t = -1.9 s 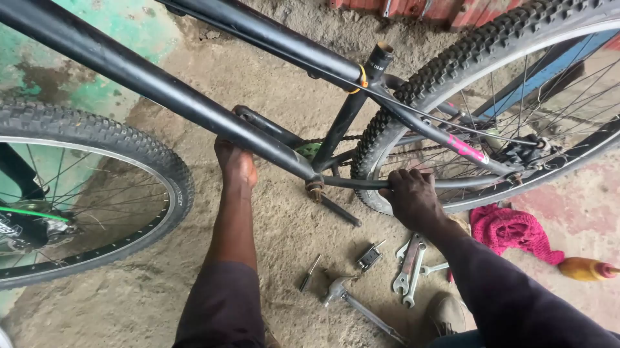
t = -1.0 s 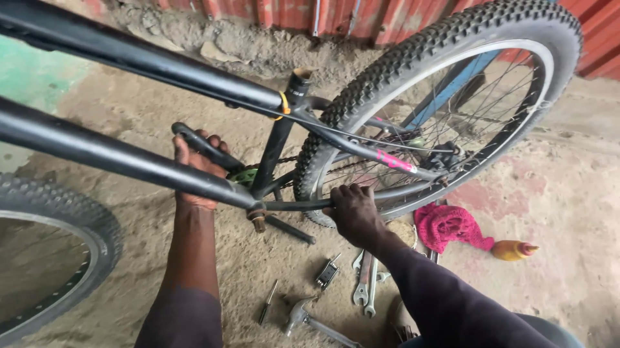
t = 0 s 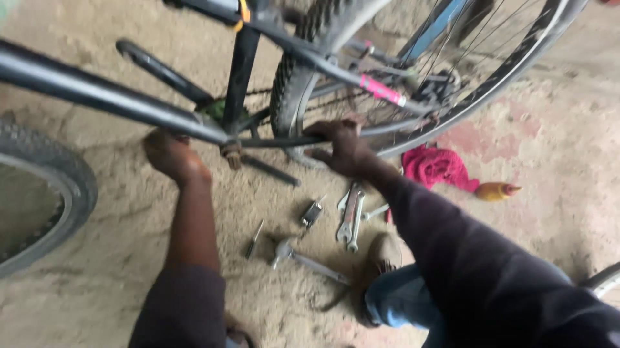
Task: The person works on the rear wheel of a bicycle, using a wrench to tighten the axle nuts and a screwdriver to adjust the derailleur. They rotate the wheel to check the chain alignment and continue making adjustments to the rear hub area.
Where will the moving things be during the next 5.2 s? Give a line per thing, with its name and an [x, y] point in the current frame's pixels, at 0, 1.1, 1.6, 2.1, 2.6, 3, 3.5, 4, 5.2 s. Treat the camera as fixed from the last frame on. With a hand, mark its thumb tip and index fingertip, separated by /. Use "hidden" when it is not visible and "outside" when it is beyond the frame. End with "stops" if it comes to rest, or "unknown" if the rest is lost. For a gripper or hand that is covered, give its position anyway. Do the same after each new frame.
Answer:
large silver combination wrench: [356, 222] [359, 219] [356, 227] [318, 211] [337, 227] [373, 193] [390, 196] [413, 210] [437, 148]
pink knitted cloth: [436, 168] [436, 168] [436, 168] [436, 168] [432, 171] [457, 202] [495, 260] stops
round beige jar: [387, 178] [387, 178] [387, 178] [387, 178] [387, 178] [387, 178] [407, 179] [493, 248] [507, 252]
left hand: [157, 129]/[166, 130] [316, 223]/[317, 224] [314, 222]/[314, 223] [306, 184]/[324, 191] [334, 215]/[344, 222] [383, 179]/[363, 175] [390, 183]/[377, 180] [416, 205]/[415, 212] [325, 148]/[315, 139]
right hand: [307, 156]/[309, 140] [363, 215]/[373, 217] [361, 210]/[366, 212] [316, 219]/[315, 213] [416, 176]/[432, 158] [456, 219]/[475, 214] [393, 199]/[407, 164] [479, 250]/[506, 254] [416, 149]/[410, 158]

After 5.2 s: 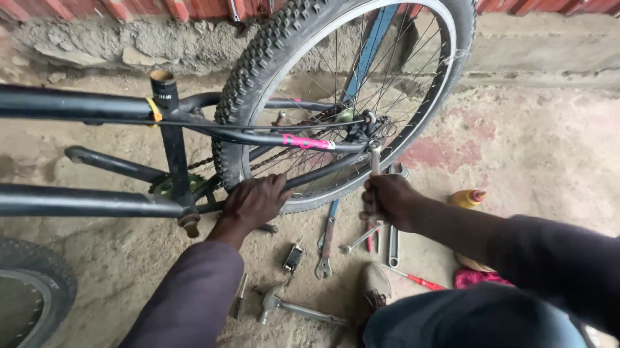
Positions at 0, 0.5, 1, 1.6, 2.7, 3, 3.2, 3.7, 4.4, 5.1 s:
large silver combination wrench: [375, 184] [358, 191] [352, 181] [323, 250] [316, 249] stops
small silver combination wrench: [362, 238] [362, 238] [362, 238] [362, 238] [370, 205] [360, 186] [362, 180] [360, 171] [360, 170] [373, 171]
red-handled pliers: [372, 237] [372, 237] [372, 237] [372, 237] [379, 227] stops
right hand: [371, 178]/[367, 187] [373, 179]/[354, 188] [369, 170]/[344, 181] [324, 266]/[324, 258] [365, 211]/[363, 197] [359, 189]/[347, 197] [365, 181]/[353, 189] [360, 172]/[342, 181] [359, 171]/[336, 181] [364, 169]/[355, 170]

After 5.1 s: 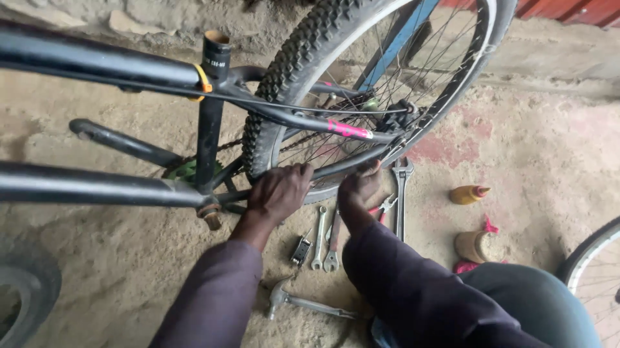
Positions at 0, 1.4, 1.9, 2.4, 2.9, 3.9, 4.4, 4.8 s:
small silver combination wrench: [379, 162] [393, 161] [399, 146] [417, 122] [417, 111] [404, 156] [398, 161] [404, 159]
left hand: [300, 183]/[294, 179] [296, 197]/[288, 188] [295, 197]/[285, 189] [296, 198]/[284, 191] [294, 195]/[285, 187] stops
right hand: [372, 160]/[360, 162] [409, 161]/[398, 159] [437, 131]/[428, 133] [447, 91]/[423, 90] [442, 78]/[405, 103] [433, 155]/[431, 161] [430, 163]/[421, 162] [426, 162]/[423, 159]

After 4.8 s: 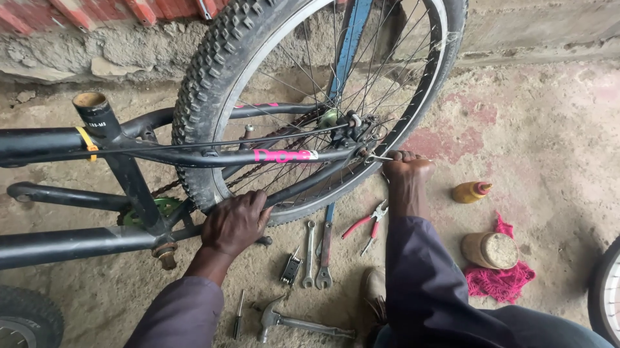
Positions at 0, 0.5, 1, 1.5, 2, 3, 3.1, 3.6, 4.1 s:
small silver combination wrench: [397, 160] [384, 158] [392, 138] [400, 151] [380, 160] [391, 125] [393, 126] [375, 111] [395, 121]
left hand: [266, 212]/[255, 204] [265, 212]/[254, 204] [264, 213]/[255, 204] [265, 214]/[254, 206] [266, 213]/[255, 205] [267, 209]/[253, 200] [264, 207]/[253, 197] [249, 310]/[230, 267] [161, 154]/[118, 142]
right hand: [420, 162]/[416, 160] [397, 159]/[398, 155] [420, 124]/[417, 121] [432, 134]/[428, 129] [388, 163]/[391, 160] [402, 107]/[390, 120] [395, 111]/[387, 123] [369, 95]/[368, 114] [418, 100]/[408, 114]

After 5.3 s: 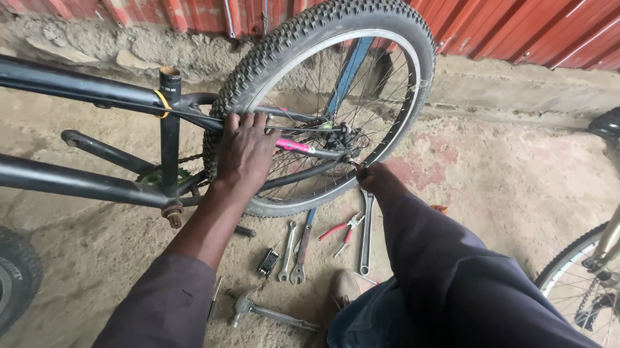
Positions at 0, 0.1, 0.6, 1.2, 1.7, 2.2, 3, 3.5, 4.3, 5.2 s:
small silver combination wrench: [360, 167] [366, 163] [376, 146] [363, 137] [363, 139] [363, 177] [340, 171] [344, 165] [362, 177] [376, 151]
left hand: [271, 143]/[273, 141] [270, 144]/[273, 143] [267, 148]/[273, 143] [274, 141]/[259, 144] [275, 148]/[266, 140] [273, 147]/[265, 139] [276, 144]/[267, 137] [276, 146]/[268, 138] [276, 150]/[268, 136] [275, 148]/[264, 142]
right hand: [373, 170]/[367, 165] [382, 162]/[375, 162] [390, 128]/[378, 140] [361, 116]/[362, 134] [367, 113]/[359, 136] [363, 182]/[359, 187] [346, 171]/[331, 178] [350, 160]/[334, 169] [367, 180]/[372, 177] [384, 140]/[389, 137]

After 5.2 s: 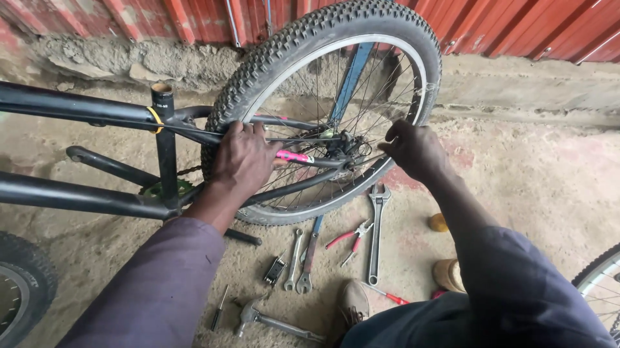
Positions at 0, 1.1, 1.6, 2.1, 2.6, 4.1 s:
small silver combination wrench: [377, 158] [340, 180] [325, 219] [357, 201] [344, 187] [349, 187]
right hand: [384, 146]/[390, 142] [320, 208]/[320, 208] [321, 245]/[325, 246] [362, 202]/[347, 210] [352, 183]/[333, 191] [357, 187]/[342, 200]

